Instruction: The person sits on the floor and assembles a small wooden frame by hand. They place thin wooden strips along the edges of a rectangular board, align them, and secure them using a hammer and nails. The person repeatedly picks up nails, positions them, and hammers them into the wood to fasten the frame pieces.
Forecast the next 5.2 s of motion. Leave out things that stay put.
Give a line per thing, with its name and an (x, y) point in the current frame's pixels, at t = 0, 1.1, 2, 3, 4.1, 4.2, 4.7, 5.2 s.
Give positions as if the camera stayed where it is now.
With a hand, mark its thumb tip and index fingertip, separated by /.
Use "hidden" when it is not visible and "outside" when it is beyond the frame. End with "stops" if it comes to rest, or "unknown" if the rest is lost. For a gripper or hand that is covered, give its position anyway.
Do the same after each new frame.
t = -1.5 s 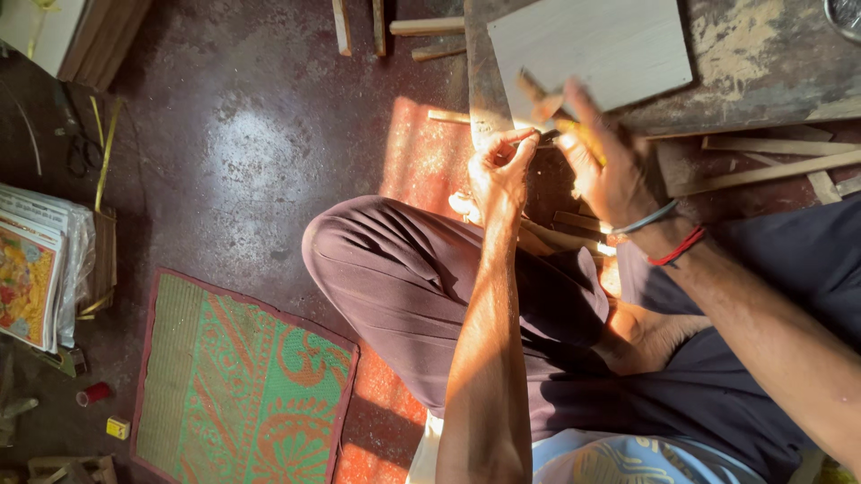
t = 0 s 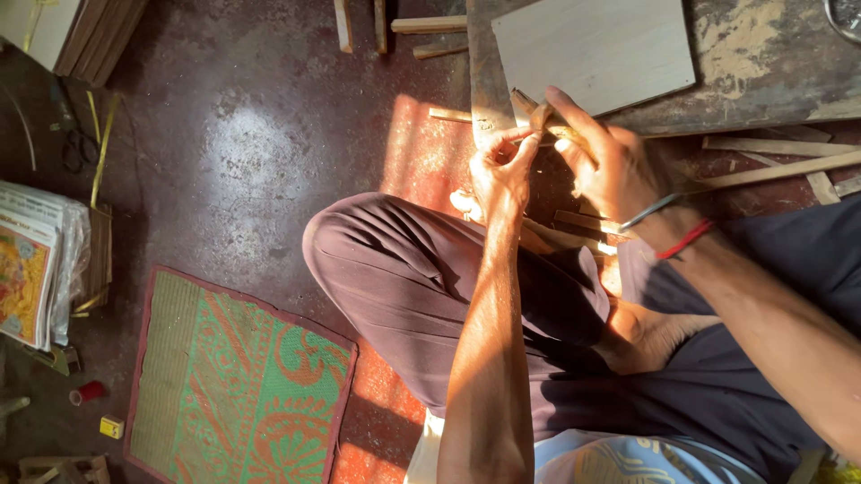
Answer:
small hammer with wooden handle and blue tape: (564, 133) (603, 99) (581, 115) (594, 87) (602, 83) (602, 81) (602, 71) (612, 65)
left hand: (534, 132)/(530, 123) (533, 134)/(529, 126) (539, 137)/(529, 123) (532, 136)/(524, 123) (519, 140)/(520, 146) (520, 139)/(522, 143) (536, 138)/(531, 130) (556, 143)/(550, 143)
right hand: (577, 140)/(562, 88) (601, 120)/(624, 54) (576, 131)/(588, 57) (576, 104)/(606, 47) (580, 104)/(613, 45) (580, 105)/(613, 47) (590, 103)/(613, 36) (605, 105)/(628, 38)

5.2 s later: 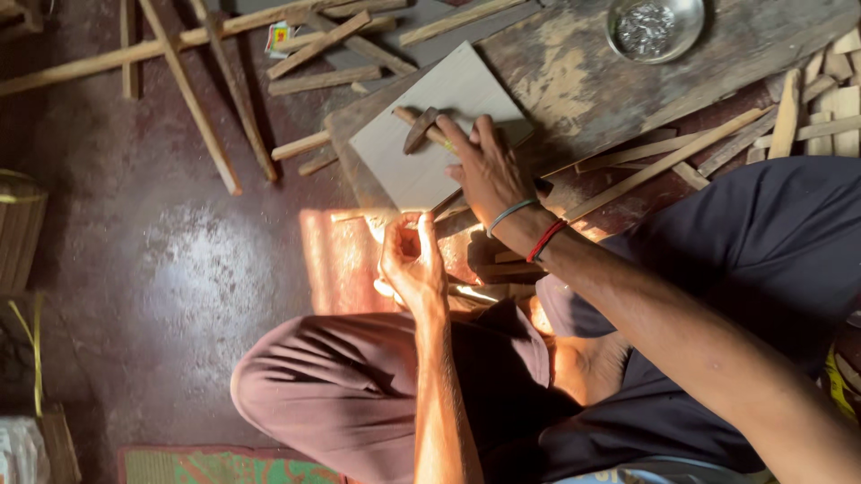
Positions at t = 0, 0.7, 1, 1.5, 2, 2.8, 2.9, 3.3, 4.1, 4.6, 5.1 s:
left hand: (427, 219)/(422, 220) (476, 35)/(475, 9) (428, 221)/(429, 203) (428, 227)/(427, 212) (460, 242)/(451, 223) (397, 229)/(395, 225) (396, 230)/(394, 225) (405, 222)/(402, 218) (418, 224)/(410, 216) stops
right hand: (453, 174)/(445, 121) (662, 32)/(663, 24) (666, 44)/(670, 47) (667, 41)/(666, 41) (484, 220)/(471, 222) (446, 176)/(439, 137) (445, 184)/(439, 137) (438, 194)/(438, 140) (437, 196)/(436, 142) (435, 197)/(436, 143) (444, 186)/(443, 145)

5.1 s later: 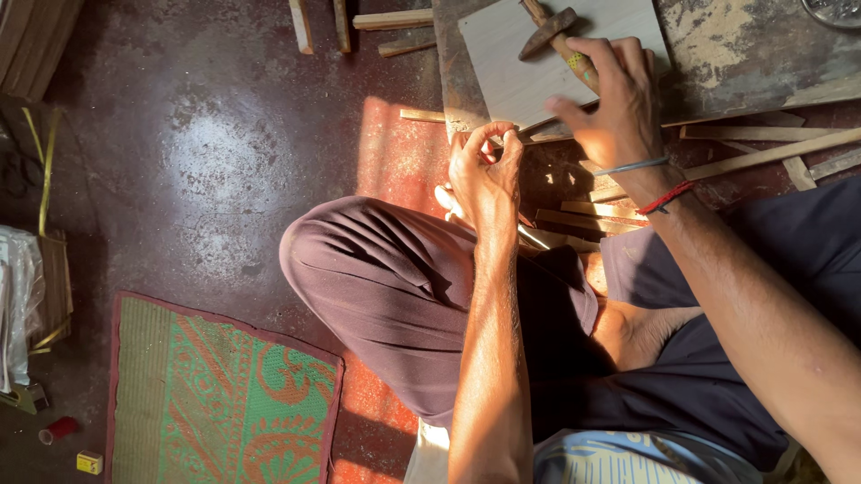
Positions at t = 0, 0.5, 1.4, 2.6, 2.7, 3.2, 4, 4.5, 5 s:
small hammer with wooden handle and blue tape: (576, 60) (541, 83) (559, 83) (617, 185) (617, 183) (598, 106) (538, 43) (549, 64) (549, 72)
left hand: (519, 133)/(508, 127) (519, 131)/(506, 126) (503, 131)/(502, 118) (556, 239)/(557, 209) (560, 241)/(556, 207) (516, 164)/(512, 159) (505, 106)/(499, 99) (512, 112)/(506, 103) (518, 111)/(511, 104)
right hand: (556, 102)/(577, 50) (512, 121)/(531, 89) (529, 122)/(533, 92) (578, 209)/(585, 176) (578, 207)/(588, 174) (563, 135)/(580, 125) (519, 72)/(548, 41) (522, 90)/(557, 64) (524, 92)/(555, 65)

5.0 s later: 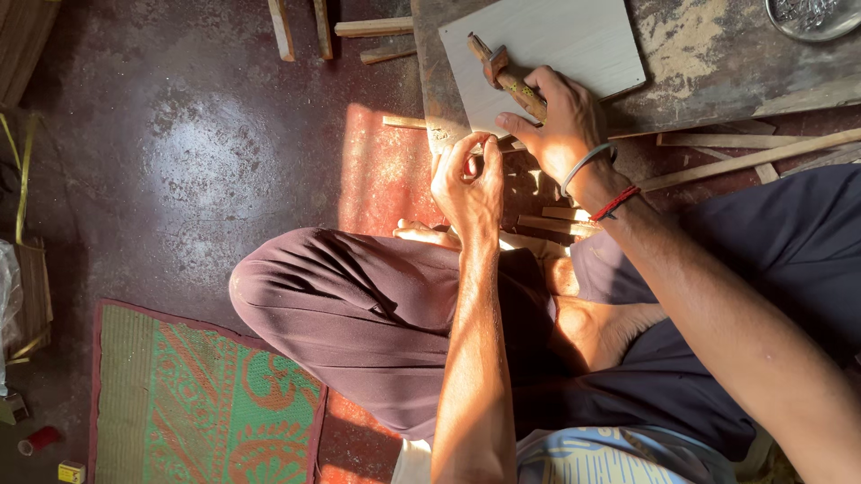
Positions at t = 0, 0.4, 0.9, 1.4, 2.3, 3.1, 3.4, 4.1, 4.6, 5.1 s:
small hammer with wooden handle and blue tape: (525, 95) (527, 98) (533, 137) (532, 138) (548, 135) (541, 109) (542, 103) (538, 100) (531, 88) (538, 98)
right hand: (496, 121)/(528, 93) (499, 122)/(529, 97) (524, 139)/(521, 118) (523, 143)/(526, 125) (540, 135)/(538, 117) (506, 139)/(526, 103) (506, 141)/(530, 101) (503, 143)/(524, 100) (502, 142)/(520, 97) (526, 110)/(527, 107)

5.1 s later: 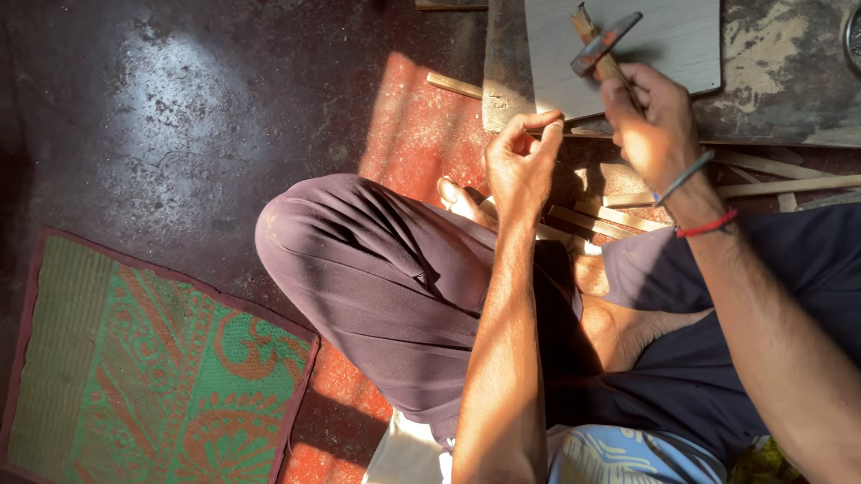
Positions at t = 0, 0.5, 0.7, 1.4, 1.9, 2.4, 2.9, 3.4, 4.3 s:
small hammer with wooden handle and blue tape: (615, 81) (608, 127) (603, 99) (604, 94) (587, 97) (587, 101) (585, 90) (580, 83) (587, 84)
left hand: (553, 126)/(553, 116) (553, 126)/(553, 116) (555, 126)/(553, 115) (550, 128)/(542, 109) (542, 118)/(537, 110) (543, 120)/(539, 111) (542, 124)/(536, 107) (555, 121)/(547, 115) (558, 126)/(552, 117)
right hand: (601, 90)/(597, 89) (595, 132)/(602, 114) (573, 117)/(594, 94) (580, 110)/(596, 88) (569, 110)/(587, 84) (566, 111)/(586, 85) (566, 115)/(578, 81) stops

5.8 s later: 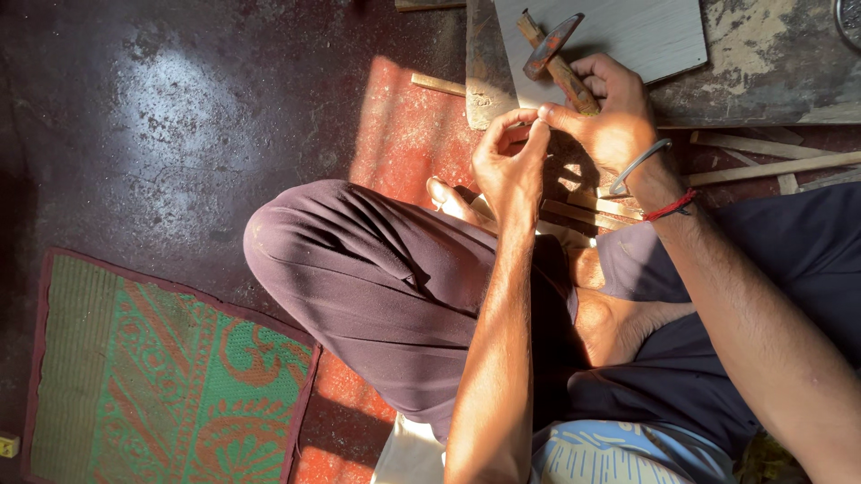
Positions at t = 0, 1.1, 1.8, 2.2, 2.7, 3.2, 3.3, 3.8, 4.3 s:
small hammer with wooden handle and blue tape: (573, 89) (589, 123) (583, 128) (594, 129) (590, 131) (597, 124) (592, 128) stops
right hand: (543, 111)/(560, 78) (579, 120)/(580, 96) (575, 129)/(583, 103) (577, 122)/(585, 100) (578, 124)/(589, 101) (582, 125)/(587, 102) (577, 128)/(587, 110) (579, 130)/(586, 115) (580, 129)/(589, 108)

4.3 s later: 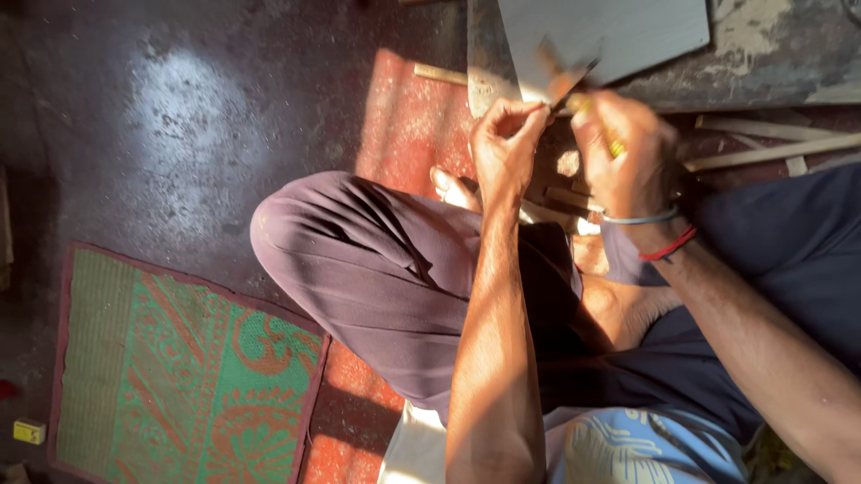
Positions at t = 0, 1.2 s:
small hammer with wooden handle and blue tape: (596, 121) (659, 137)
left hand: (543, 113)/(540, 113) (517, 115)/(505, 96)
right hand: (585, 117)/(594, 96) (657, 144)/(659, 117)

